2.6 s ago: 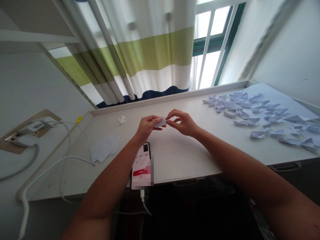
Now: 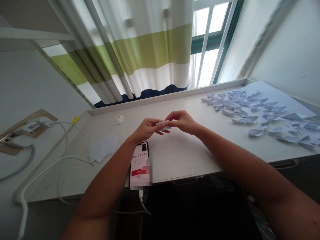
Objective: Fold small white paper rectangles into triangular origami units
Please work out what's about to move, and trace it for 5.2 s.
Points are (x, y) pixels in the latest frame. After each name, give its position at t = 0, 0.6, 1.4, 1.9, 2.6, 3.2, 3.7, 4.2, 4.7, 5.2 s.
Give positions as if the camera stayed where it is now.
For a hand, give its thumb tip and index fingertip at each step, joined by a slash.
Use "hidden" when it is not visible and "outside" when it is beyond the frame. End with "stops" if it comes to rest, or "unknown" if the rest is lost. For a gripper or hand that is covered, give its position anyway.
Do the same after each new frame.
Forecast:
small folded white paper: (163, 124) (164, 122) (166, 123) (166, 123) (164, 122) (165, 121) (166, 121) (165, 114) stops
left hand: (168, 125)/(170, 125) (165, 120)/(168, 122) (166, 120)/(170, 123) (167, 121)/(167, 122) (165, 119)/(164, 121) (164, 118)/(165, 121) (166, 119)/(164, 119) (164, 119)/(161, 115) (168, 121)/(163, 119) (167, 121)/(162, 117)
right hand: (163, 124)/(166, 123) (164, 120)/(165, 121) (165, 119)/(167, 121) (162, 120)/(166, 122) (161, 122)/(164, 124) (161, 125)/(164, 128) (162, 125)/(167, 129) (163, 120)/(161, 119) (162, 120)/(168, 119) (163, 119)/(167, 109)

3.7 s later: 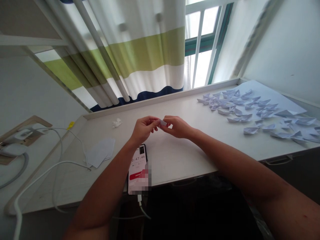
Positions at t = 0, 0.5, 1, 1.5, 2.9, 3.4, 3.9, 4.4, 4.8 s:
small folded white paper: (163, 123) (161, 116) (162, 117) (162, 118) (159, 119) (161, 121) (160, 120) (159, 122) (162, 124)
right hand: (159, 127)/(164, 130) (159, 122)/(157, 122) (158, 122)/(164, 121) (159, 121)/(163, 111) (157, 121)/(163, 123) (160, 125)/(161, 118) (160, 124)/(160, 121) (161, 124)/(161, 126) (160, 122)/(167, 126)

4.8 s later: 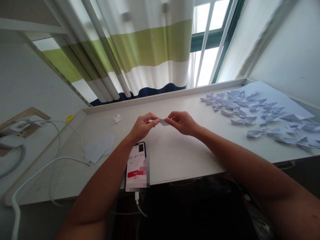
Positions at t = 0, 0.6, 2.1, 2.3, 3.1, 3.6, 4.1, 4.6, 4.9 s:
small folded white paper: (163, 122) (158, 124) (158, 127) (160, 126) (162, 127) (159, 120) (160, 118) (162, 116) (163, 117)
left hand: (161, 121)/(162, 122) (161, 117)/(159, 121) (163, 125)/(161, 123) (165, 127)/(164, 125) (166, 125)/(163, 121) (165, 123)/(162, 117) (164, 122)/(161, 113) (162, 119)/(160, 112) (165, 122)/(161, 114)
right hand: (162, 120)/(168, 124) (162, 130)/(160, 126) (161, 126)/(163, 126) (160, 124)/(164, 125) (160, 122)/(167, 128) (162, 121)/(162, 119) (163, 120)/(163, 117) stops

